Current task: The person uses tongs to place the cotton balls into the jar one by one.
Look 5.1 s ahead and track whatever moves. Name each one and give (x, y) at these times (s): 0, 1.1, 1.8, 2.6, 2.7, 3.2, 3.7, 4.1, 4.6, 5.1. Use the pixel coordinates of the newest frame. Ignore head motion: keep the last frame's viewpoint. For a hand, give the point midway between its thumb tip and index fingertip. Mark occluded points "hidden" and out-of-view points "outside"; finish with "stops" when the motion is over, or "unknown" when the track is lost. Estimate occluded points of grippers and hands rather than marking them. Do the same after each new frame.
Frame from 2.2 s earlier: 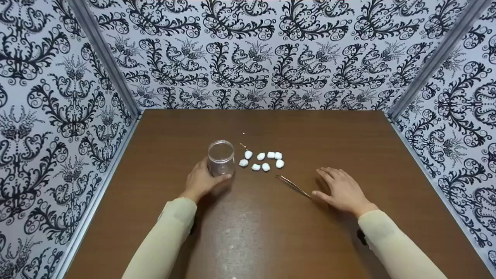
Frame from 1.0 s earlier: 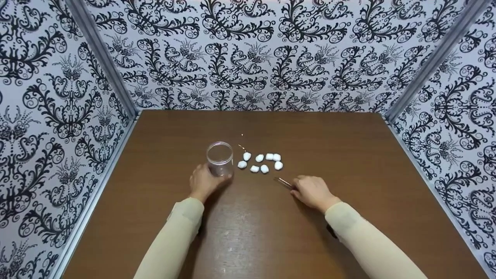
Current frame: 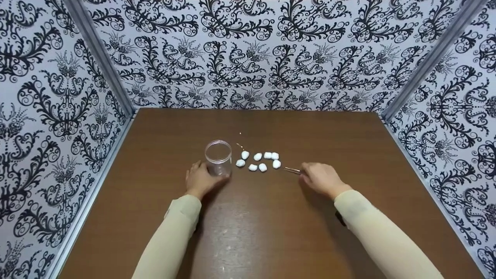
metal tongs: (295, 170) (291, 168) (292, 168) (292, 168) (292, 167) (289, 161) stops
right hand: (305, 177) (296, 172) (298, 173) (298, 173) (298, 171) (297, 165) (295, 167) (293, 167) (297, 165) (296, 163)

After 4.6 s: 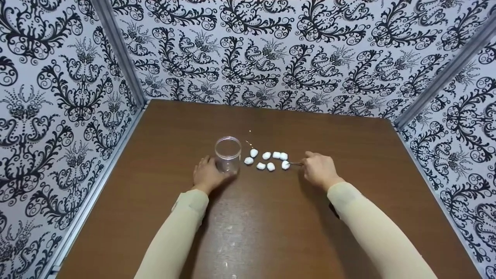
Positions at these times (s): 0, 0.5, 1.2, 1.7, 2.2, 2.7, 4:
metal tongs: (297, 164) (296, 162) (270, 144) (245, 142) (245, 145) (281, 154) (281, 166)
white cotton ball: (285, 165) (285, 163) (259, 146) (234, 144) (235, 162) stops
right hand: (305, 167) (306, 165) (281, 146) (256, 145) (257, 148) (289, 155) (289, 171)

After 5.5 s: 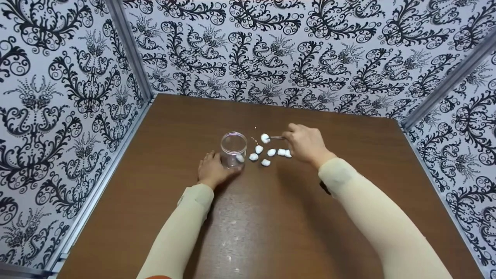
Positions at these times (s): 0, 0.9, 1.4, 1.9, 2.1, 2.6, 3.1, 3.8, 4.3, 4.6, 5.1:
metal tongs: (277, 137) (250, 141) (250, 143) (260, 140) (277, 142) (298, 152) stops
white cotton ball: (265, 138) (239, 143) (239, 145) (233, 166) stops
right hand: (287, 140) (261, 142) (262, 144) (270, 143) (286, 145) (308, 156) (311, 159) (307, 157) stops

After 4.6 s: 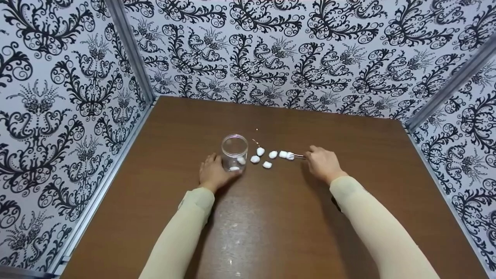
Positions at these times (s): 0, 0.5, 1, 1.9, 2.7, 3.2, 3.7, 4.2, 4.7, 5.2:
metal tongs: (299, 156) (299, 157) (301, 157) (296, 156) (267, 139) (252, 141) (253, 143) (276, 145) (292, 151) (294, 153)
white cotton ball: (290, 156) (290, 156) (292, 156) (287, 156) (256, 139) (242, 143) (240, 164) stops
right hand: (309, 160) (308, 161) (310, 161) (308, 158) (277, 142) (264, 144) (265, 145) (285, 148) (302, 155) (305, 157)

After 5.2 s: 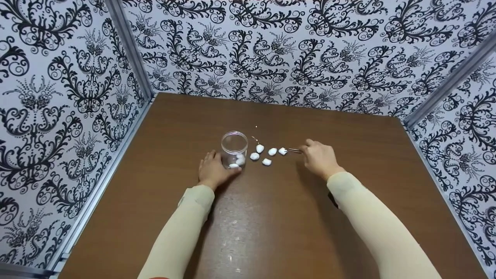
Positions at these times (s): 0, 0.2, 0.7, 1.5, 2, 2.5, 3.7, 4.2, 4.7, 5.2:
metal tongs: (294, 150) (294, 151) (294, 150) (294, 151) (294, 151) (294, 152) (276, 141) (257, 136) (252, 142) (260, 140)
white cotton ball: (283, 151) (283, 151) (283, 151) (284, 150) (284, 151) (284, 152) (265, 141) (245, 136) (235, 148) (225, 159)
right hand: (304, 154) (305, 155) (304, 155) (303, 155) (303, 155) (303, 156) (288, 143) (269, 138) (263, 143) (272, 143)

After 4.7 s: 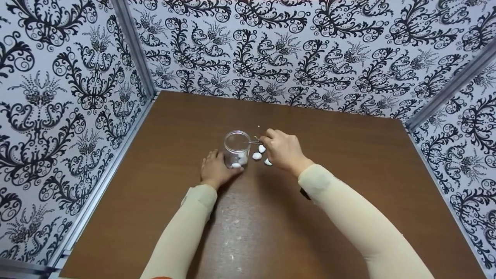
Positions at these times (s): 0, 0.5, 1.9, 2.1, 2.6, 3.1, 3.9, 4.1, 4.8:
metal tongs: (255, 142) (264, 140) (288, 152) stops
white cotton ball: (237, 147) (227, 158) stops
right hand: (266, 143) (276, 143) (298, 156) (297, 156) (295, 155) (293, 158) (296, 157) stops

